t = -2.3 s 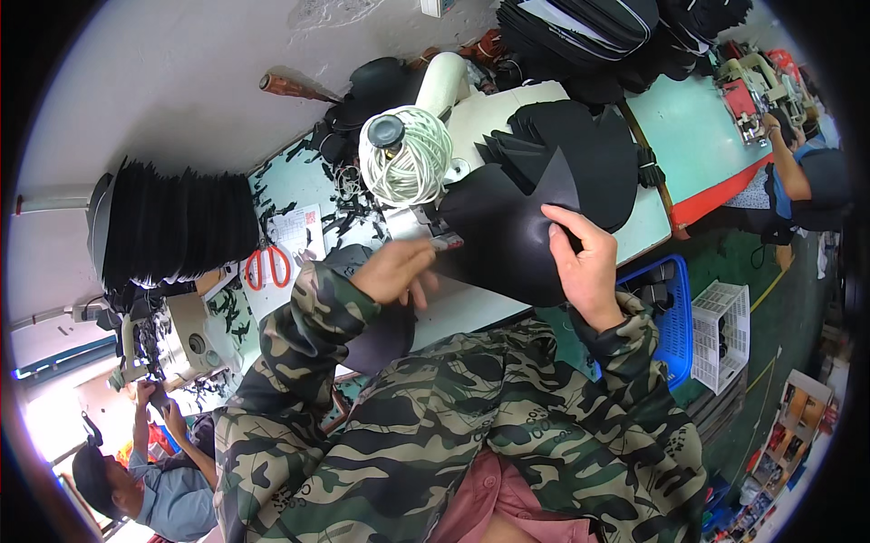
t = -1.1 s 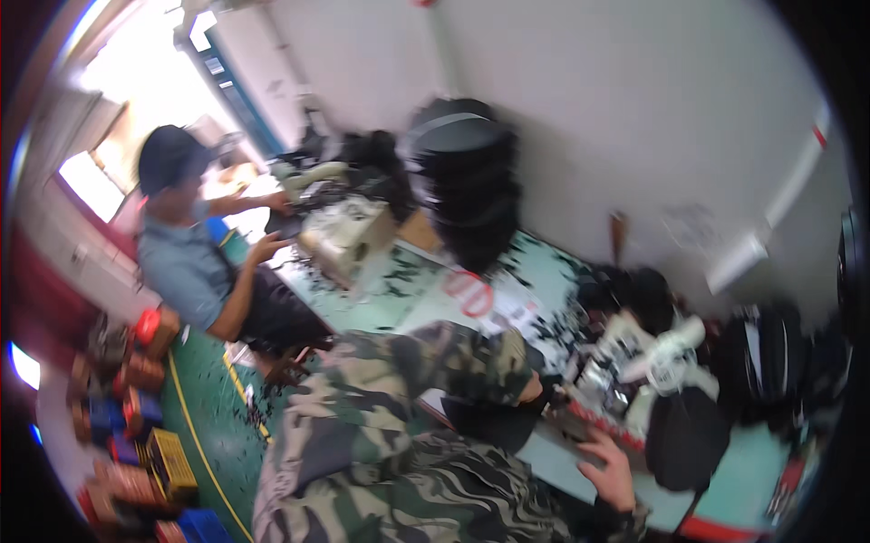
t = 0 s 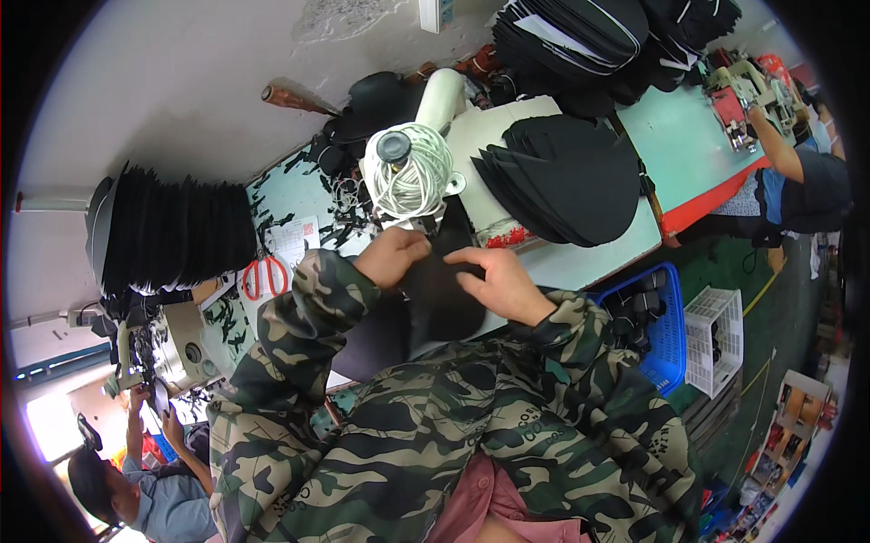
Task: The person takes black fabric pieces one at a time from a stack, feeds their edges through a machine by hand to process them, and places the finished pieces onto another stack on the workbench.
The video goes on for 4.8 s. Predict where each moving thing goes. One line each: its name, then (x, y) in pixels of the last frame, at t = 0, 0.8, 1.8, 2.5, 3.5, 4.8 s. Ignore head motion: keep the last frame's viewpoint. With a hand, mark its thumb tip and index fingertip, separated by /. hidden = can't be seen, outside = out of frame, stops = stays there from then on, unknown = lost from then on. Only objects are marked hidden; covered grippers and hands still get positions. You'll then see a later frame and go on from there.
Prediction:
black fabric piece: (443, 282) (478, 251) (586, 179) (586, 179) (586, 179) hidden
black fabric piece: (374, 337) (374, 337) (370, 325) (383, 310) (491, 239) (583, 176)
black fabric piece: hidden hidden hidden hidden (384, 337) (387, 316)
left hand: (429, 246)/(428, 253) (411, 248)/(416, 246) (354, 324)/(350, 322) (381, 253)/(380, 265) (422, 234)/(422, 251) (390, 256)/(391, 271)
right hand: (461, 276)/(450, 258) (508, 255)/(510, 225) (476, 321)/(461, 301) (403, 314)/(390, 282) (515, 227)/(514, 194) (418, 314)/(407, 282)

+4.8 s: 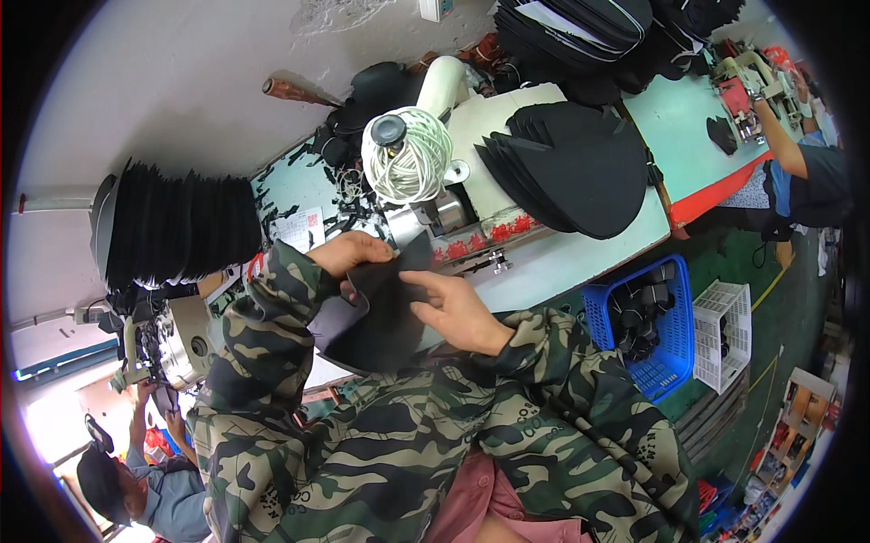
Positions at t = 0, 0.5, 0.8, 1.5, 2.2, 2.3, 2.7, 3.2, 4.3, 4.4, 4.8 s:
black fabric piece: (385, 310) (435, 273) (507, 248) (625, 146) (576, 164) stops
black fabric piece: hidden (374, 331) (374, 331) (374, 331) (364, 318) (364, 317) (361, 318) (368, 324) (370, 281) (409, 281) (514, 239)
left hand: (387, 248)/(388, 264) (418, 236)/(420, 244) (421, 259)/(428, 263) (366, 267)/(355, 265) (338, 331)/(325, 308) (339, 330)/(321, 312) (347, 340)/(323, 328) (365, 321)/(371, 314) (386, 241)/(389, 236) (422, 223)/(426, 229) (433, 266)/(443, 261)
right hand: (414, 307)/(404, 275) (453, 273)/(440, 252) (545, 240)/(535, 219) (671, 177)/(704, 132) (482, 301)/(472, 278) (489, 299)/(479, 276) (487, 300)/(480, 284) (466, 316)/(448, 299) (412, 292)/(402, 263) (446, 276)/(432, 251) (560, 234)/(553, 214)

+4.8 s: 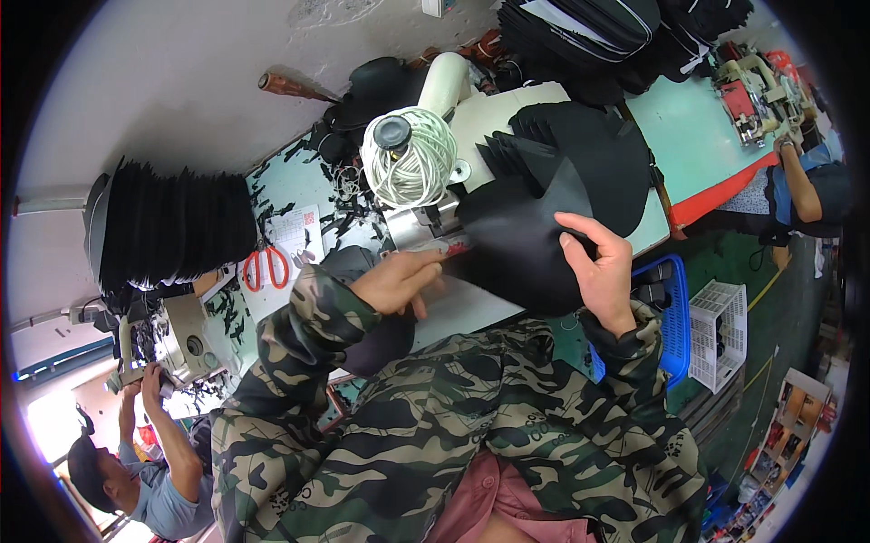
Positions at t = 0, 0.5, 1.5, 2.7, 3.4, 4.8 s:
black fabric piece: (521, 242) (533, 210) (593, 166) (593, 166) (593, 166) hidden
black fabric piece: (381, 335) (381, 335) (390, 357) (493, 259) (509, 227) (603, 171)
black fabric piece: hidden hidden hidden (389, 332) (389, 332) (400, 304)
left hand: (436, 266)/(445, 260) (402, 234)/(400, 249) (390, 316)/(384, 314) (447, 249)/(452, 249) (425, 229)/(425, 239) (397, 260)/(394, 270)
right hand: (566, 237)/(559, 216) (575, 206)/(595, 148) (483, 346)/(465, 323) (508, 269)/(495, 250) (535, 227)/(559, 166) (429, 313)/(416, 283)

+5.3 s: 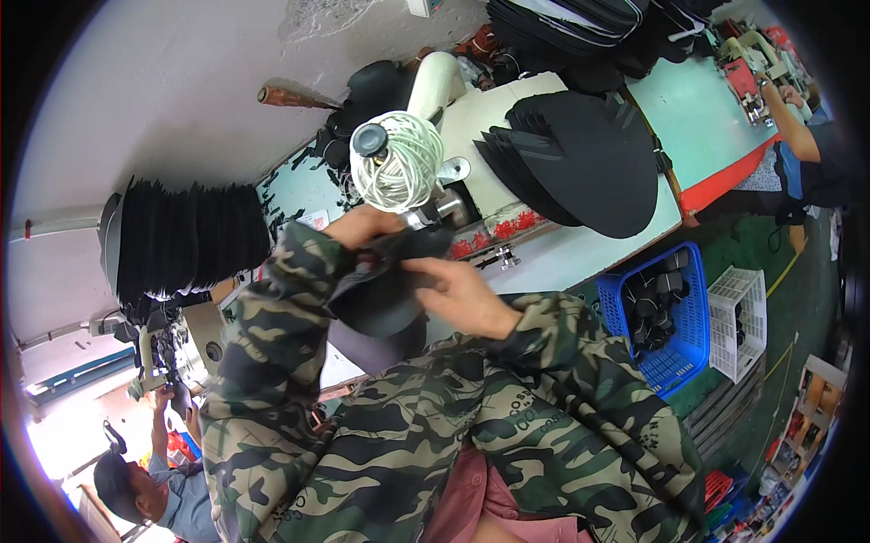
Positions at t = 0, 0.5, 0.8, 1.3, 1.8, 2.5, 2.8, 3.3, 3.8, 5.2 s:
black fabric piece: (387, 285) (505, 231) (489, 212) (590, 156) (590, 156) (590, 156) (590, 156) (590, 156) hidden hidden
black fabric piece: (378, 350) (378, 350) (378, 350) (375, 314) (378, 320) (384, 304) (431, 271) (500, 236) (629, 133) (587, 157)
black fabric piece: hidden hidden hidden hidden hidden hidden (385, 330) (385, 330) (385, 330) (419, 310)
left hand: (395, 232)/(397, 240) (424, 260)/(434, 259) (418, 227)/(422, 241) (359, 316)/(360, 300) (361, 314)/(358, 307) (374, 246)/(377, 256) (417, 227)/(419, 241) (417, 247)/(422, 258) (373, 281)/(365, 272) (395, 295)/(394, 297)
right hand: (419, 298)/(404, 269) (538, 236)/(529, 216) (517, 214)/(511, 178) (564, 211)/(559, 179) (520, 244)/(522, 215) (407, 306)/(393, 275) (451, 275)/(435, 253) (534, 233)/(527, 210) (667, 175)/(689, 125) (458, 304)/(439, 286)

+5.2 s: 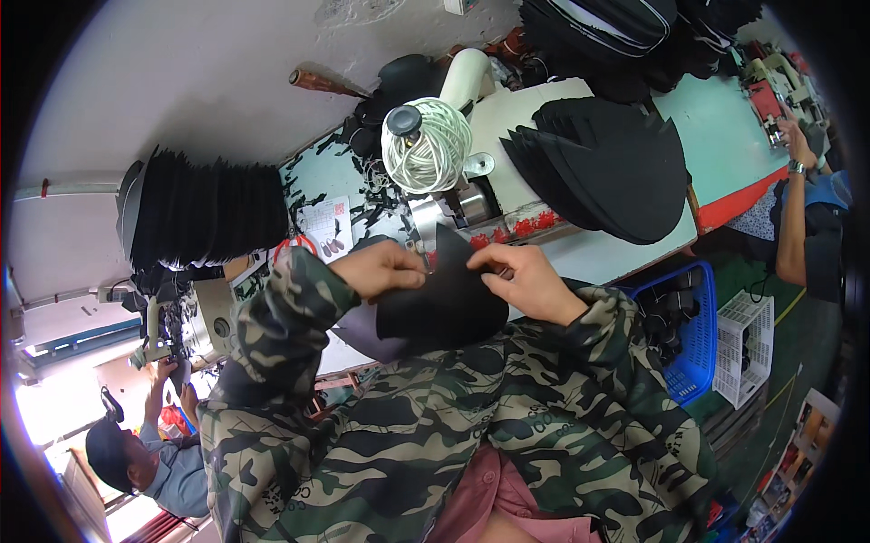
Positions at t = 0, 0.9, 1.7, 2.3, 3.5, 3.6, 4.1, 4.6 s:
black fabric piece: (442, 299) (483, 260) (508, 223) (622, 165) (622, 165) (622, 165) (622, 165) hidden
black fabric piece: (360, 334) (360, 334) (360, 334) (382, 313) (485, 261) (514, 259) (517, 213) (627, 158)
black fabric piece: hidden hidden hidden hidden (406, 319) (406, 319) (406, 319) (390, 304)
left hand: (417, 284)/(415, 286) (452, 228)/(449, 243) (435, 220)/(435, 231) (365, 322)/(358, 308) (464, 248)/(461, 255) (457, 245)/(460, 248) (445, 218)/(445, 234) (370, 307)/(372, 289)
right hand: (480, 298)/(463, 279) (508, 262)/(495, 248) (532, 234)/(529, 208) (589, 249)/(578, 234) (507, 263)/(493, 246) (537, 258)/(522, 242) (545, 217)/(541, 186) (631, 202)/(631, 166)

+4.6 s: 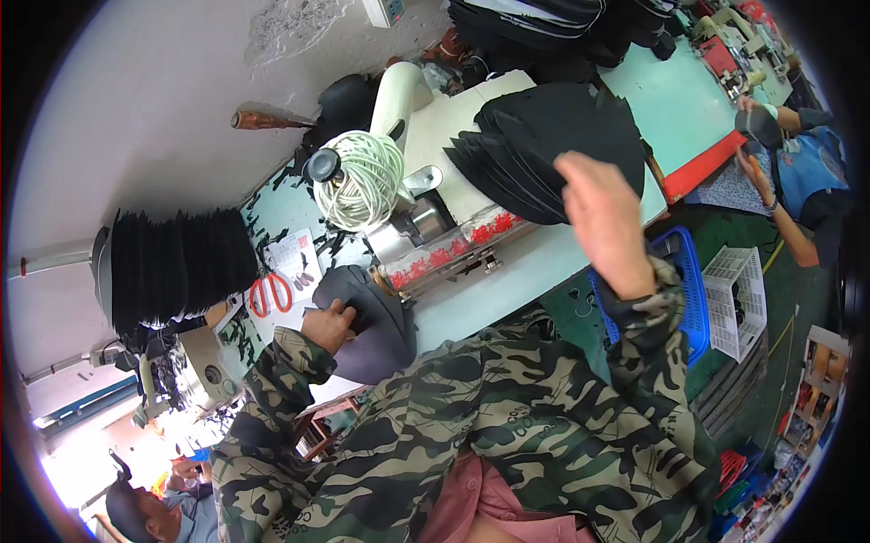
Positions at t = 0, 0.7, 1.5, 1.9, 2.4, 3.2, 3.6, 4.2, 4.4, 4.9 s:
black fabric piece: (367, 329) (398, 325) (444, 284) (480, 246) (530, 204) (572, 154) stops
black fabric piece: hidden hidden (381, 342) (381, 342) (381, 342) (407, 336) (373, 320) (436, 287) (479, 260) (472, 218)
left hand: (349, 334)/(348, 316) (385, 289)/(384, 299) (425, 263)/(426, 266) (400, 250)/(411, 256) (376, 264)/(374, 271) (394, 340)/(390, 333) (369, 266)/(374, 277) (417, 262)/(416, 273) (404, 267)/(413, 277) (400, 240)/(403, 254)
right hand: (583, 192)/(576, 156) (437, 315)/(422, 294) (471, 273)/(455, 257) (514, 239)/(503, 220) (579, 200)/(556, 172) (475, 334)/(450, 321) (400, 331)/(381, 305) (459, 275)/(446, 262) (518, 244)/(503, 228) (507, 208)/(503, 169)

